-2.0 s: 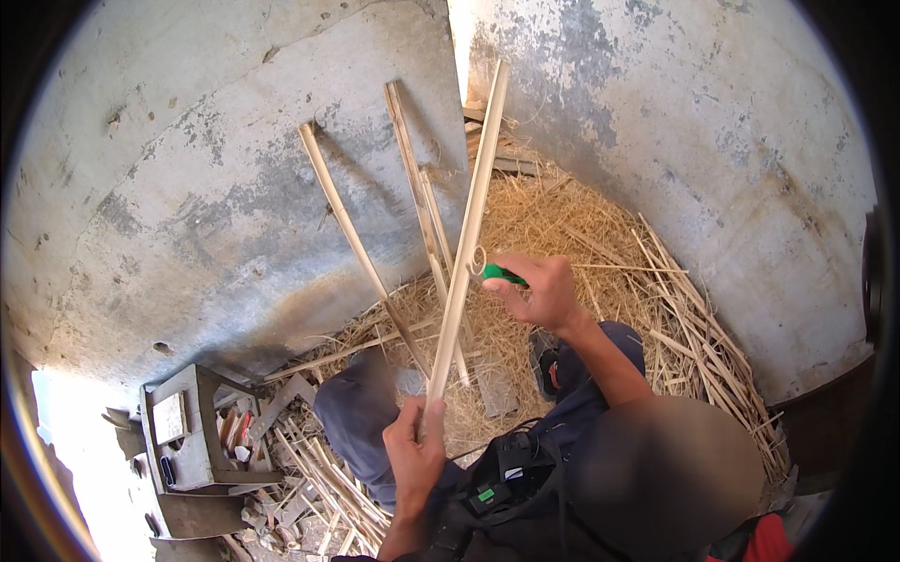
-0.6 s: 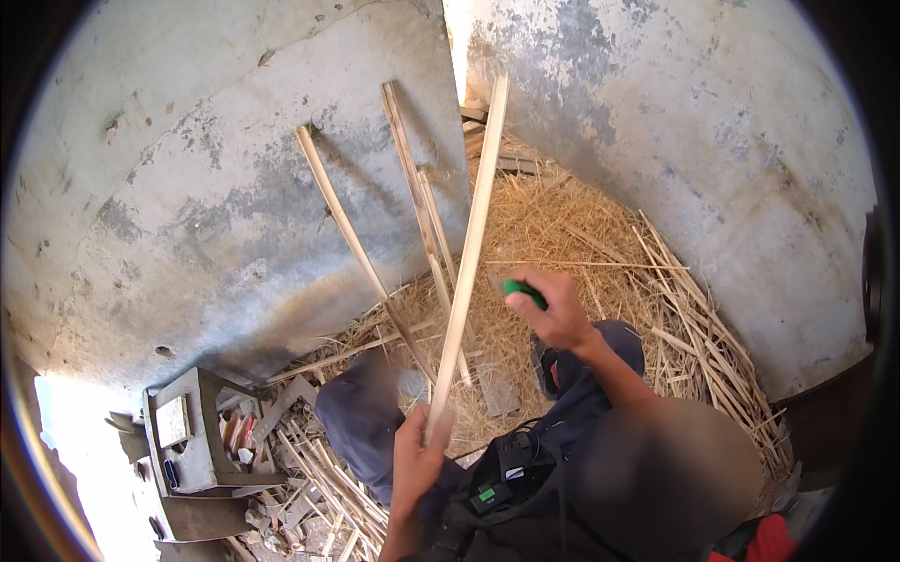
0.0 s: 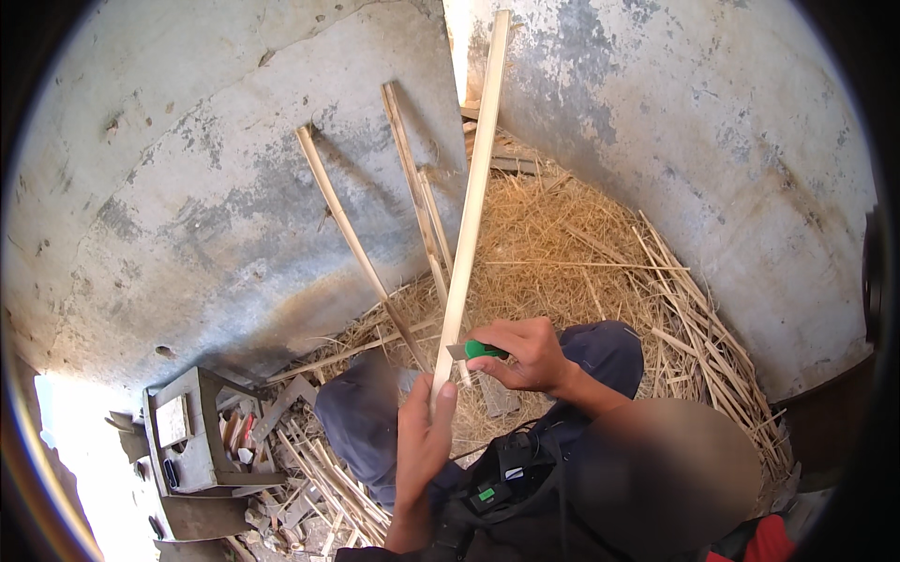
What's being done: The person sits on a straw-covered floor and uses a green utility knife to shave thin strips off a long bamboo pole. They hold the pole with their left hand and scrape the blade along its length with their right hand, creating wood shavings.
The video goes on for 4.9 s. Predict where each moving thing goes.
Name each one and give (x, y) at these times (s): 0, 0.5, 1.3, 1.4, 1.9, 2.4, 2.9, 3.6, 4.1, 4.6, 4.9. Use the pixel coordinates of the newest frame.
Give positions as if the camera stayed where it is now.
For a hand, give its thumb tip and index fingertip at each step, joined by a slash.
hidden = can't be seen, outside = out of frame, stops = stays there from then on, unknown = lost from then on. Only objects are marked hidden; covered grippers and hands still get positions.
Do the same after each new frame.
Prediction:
long pale bamboo strip: (474, 208) (481, 208) (552, 282) (521, 266) (496, 230) (499, 219) (497, 217) (504, 239) (499, 272) (514, 285) (510, 281)
green utility knife: (480, 350) (484, 348) (589, 255) (576, 253) (514, 336) (495, 350) (498, 349) (522, 306) (549, 226) (571, 174) (565, 186)
left hand: (450, 386)/(451, 392) (454, 386)/(453, 394) (480, 435)/(470, 441) (472, 427)/(464, 435) (460, 404)/(456, 409) (457, 400)/(459, 406) (455, 400)/(456, 408) (457, 412)/(453, 420) (455, 431)/(453, 437) (454, 437)/(449, 450) (452, 427)/(449, 439)
right hand: (467, 367)/(472, 339) (471, 363)/(481, 334) (564, 242)/(566, 239) (562, 249)/(561, 249) (496, 351)/(503, 328) (481, 369)/(489, 343) (481, 365)/(493, 340) (503, 321)/(513, 301) (534, 224)/(539, 215) (563, 170)/(557, 177) (559, 189)/(550, 189)

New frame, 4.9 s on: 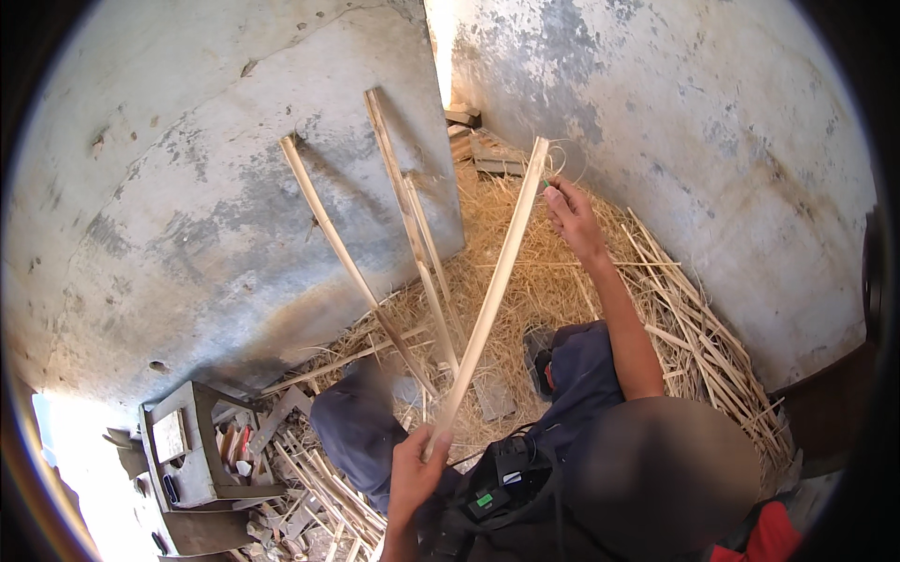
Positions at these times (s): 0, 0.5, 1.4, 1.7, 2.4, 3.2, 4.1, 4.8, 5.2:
long pale bamboo strip: (499, 285) (499, 284) (483, 295) (494, 296) (493, 302) (509, 306) (517, 315) (435, 293) (487, 267)
green utility knife: (551, 187) (562, 184) (586, 196) (580, 197) (575, 190) (595, 198) (615, 188) (533, 227) (529, 236)
left hand: (448, 434)/(446, 445) (446, 430)/(444, 440) (429, 431)/(426, 440) (432, 433)/(426, 441) (419, 443)/(416, 449) (410, 450)/(409, 457) (402, 453)/(402, 462) (407, 429)/(409, 429) (452, 412)/(450, 399)
right hand: (546, 190)/(536, 190) (551, 186)/(552, 174) (566, 174)/(562, 172) (559, 178)/(554, 180) (560, 185)/(566, 192) (602, 192)/(595, 199) (619, 183)/(609, 189) (518, 242)/(512, 222) (503, 224)/(490, 222)

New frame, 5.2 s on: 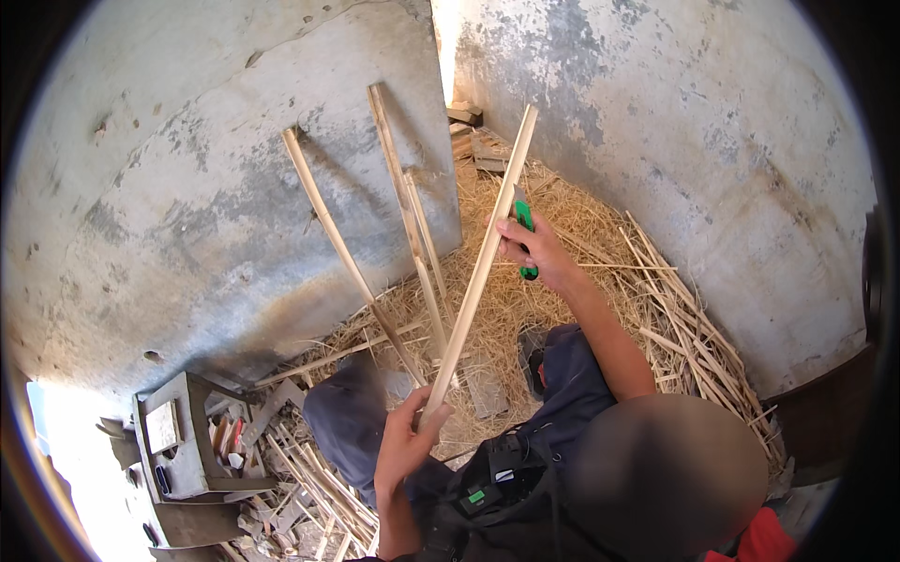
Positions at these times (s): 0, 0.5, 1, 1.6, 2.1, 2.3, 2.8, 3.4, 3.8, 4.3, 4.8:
long pale bamboo strip: (484, 264) (453, 208) (449, 190) (456, 191) (454, 187) (456, 187) (450, 187) (458, 196) (572, 234) (496, 198) (502, 199)
green utility knife: (526, 235) (522, 220) (463, 356) (466, 355) (467, 351) (469, 353) (467, 350) (484, 309) (540, 231) (506, 291) (505, 295)
left hand: (445, 409)/(444, 395) (411, 396)/(424, 396) (418, 391)/(438, 390) (422, 384)/(452, 388) (425, 386)/(439, 393) (429, 387)/(443, 398) (425, 384)/(439, 403) (427, 393)/(437, 413) (458, 430)/(459, 444) (446, 401)/(451, 407) (456, 380)/(452, 373)
right hand: (500, 222)/(488, 220) (512, 229)/(506, 221) (454, 377)/(454, 344) (460, 379)/(451, 341) (460, 374)/(455, 336) (459, 374)/(458, 337) (455, 369)/(457, 333) (467, 325)/(469, 294) (525, 238)/(524, 226) (474, 314)/(459, 284) (477, 315)/(463, 287)

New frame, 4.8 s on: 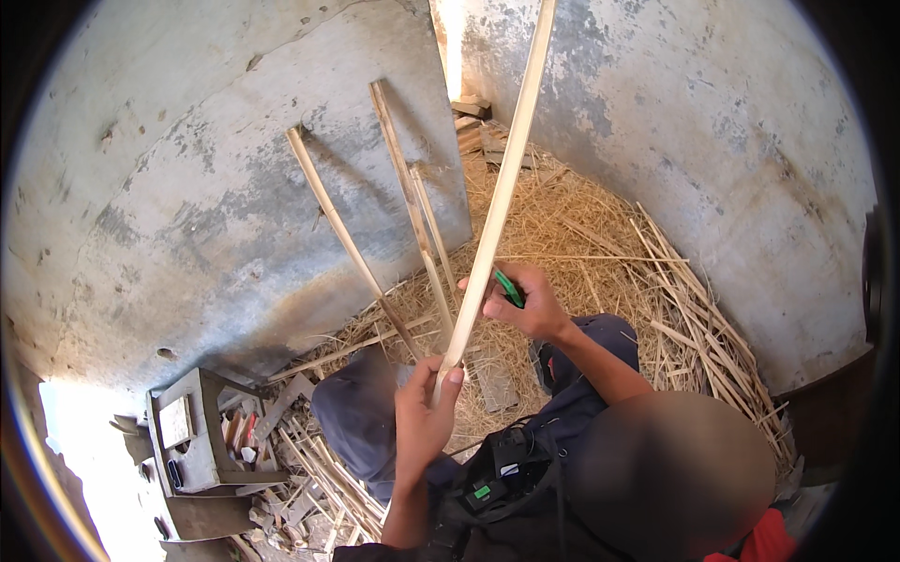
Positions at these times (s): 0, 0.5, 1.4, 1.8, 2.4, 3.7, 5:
long pale bamboo strip: (505, 191) (469, 185) (460, 185) (462, 185) (464, 186) (508, 195) (451, 187)
green utility knife: (508, 288) (475, 343) (475, 339) (476, 339) (476, 342) (507, 296) (467, 345)
right hand: (480, 307)/(466, 279) (465, 365)/(465, 332) (463, 362)/(468, 331) (462, 360)/(469, 329) (461, 357)/(471, 327) (476, 316)/(471, 297) (457, 367)/(461, 336)

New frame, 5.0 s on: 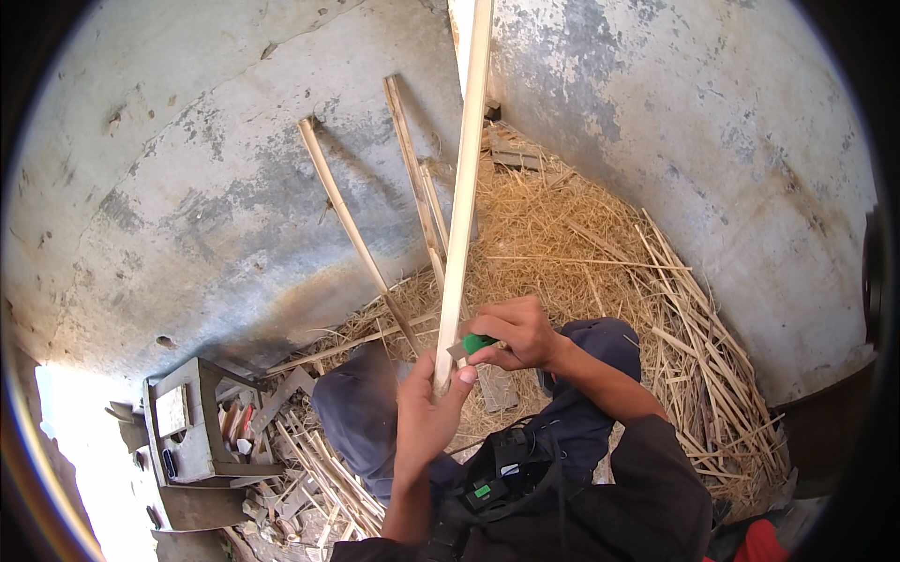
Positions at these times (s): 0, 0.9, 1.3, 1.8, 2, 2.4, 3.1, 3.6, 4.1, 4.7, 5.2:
long pale bamboo strip: (465, 185) (473, 187) (540, 216) (484, 190) (485, 189) (487, 186) (493, 205) (512, 220) (516, 217) (508, 225) (502, 234)
green utility knife: (475, 344) (482, 333) (552, 261) (480, 345) (481, 345) (486, 333) (504, 297) (527, 277) (526, 286) (518, 289) (515, 287)
left hand: (471, 369)/(465, 358) (461, 370)/(467, 360) (482, 392)/(469, 394) (455, 370)/(457, 376) (453, 371)/(462, 375) (453, 373)/(460, 374) (452, 391)/(456, 391) (461, 411)/(452, 406) (474, 368)/(471, 351) (461, 374)/(457, 351) (454, 384)/(449, 360)
right hand: (464, 365)/(469, 335) (468, 354)/(479, 320) (537, 263)/(535, 251) (468, 365)/(475, 333) (467, 366)/(475, 330) (470, 352)/(481, 320) (485, 310)/(496, 286) (505, 287)/(517, 270) (504, 300)/(514, 278) (497, 304)/(512, 281) (498, 295)/(510, 274)

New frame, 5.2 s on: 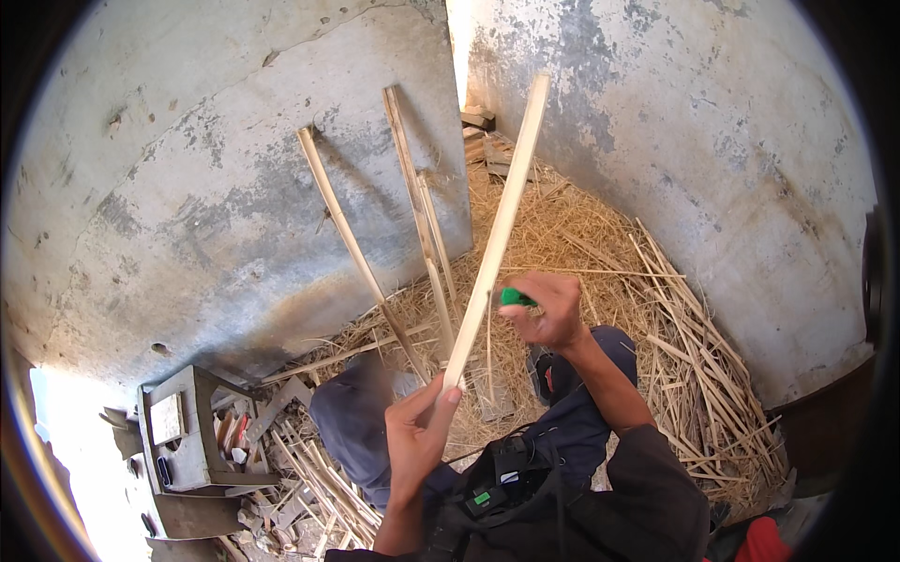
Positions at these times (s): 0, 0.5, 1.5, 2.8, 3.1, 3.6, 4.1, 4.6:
long pale bamboo strip: (499, 244) (502, 277) (501, 309) (457, 284) (487, 277) (517, 269) (477, 210) (476, 192)
green utility knife: (513, 296) (545, 263) (574, 207) (543, 229) (526, 260) (567, 255) (497, 323) (474, 351)
left hand: (453, 393)/(448, 369) (457, 417)/(451, 394) (452, 433)/(450, 413) (430, 416)/(420, 396) (446, 410)/(436, 383) (437, 414)/(438, 405) (434, 379)/(441, 374) (431, 369)/(433, 358)
right hand: (496, 304)/(508, 283) (527, 265)/(537, 253) (558, 202)/(559, 197) (526, 235)/(531, 217) (493, 267)/(485, 253) (543, 239)/(535, 231) (482, 341)/(486, 316) (461, 371)/(471, 344)

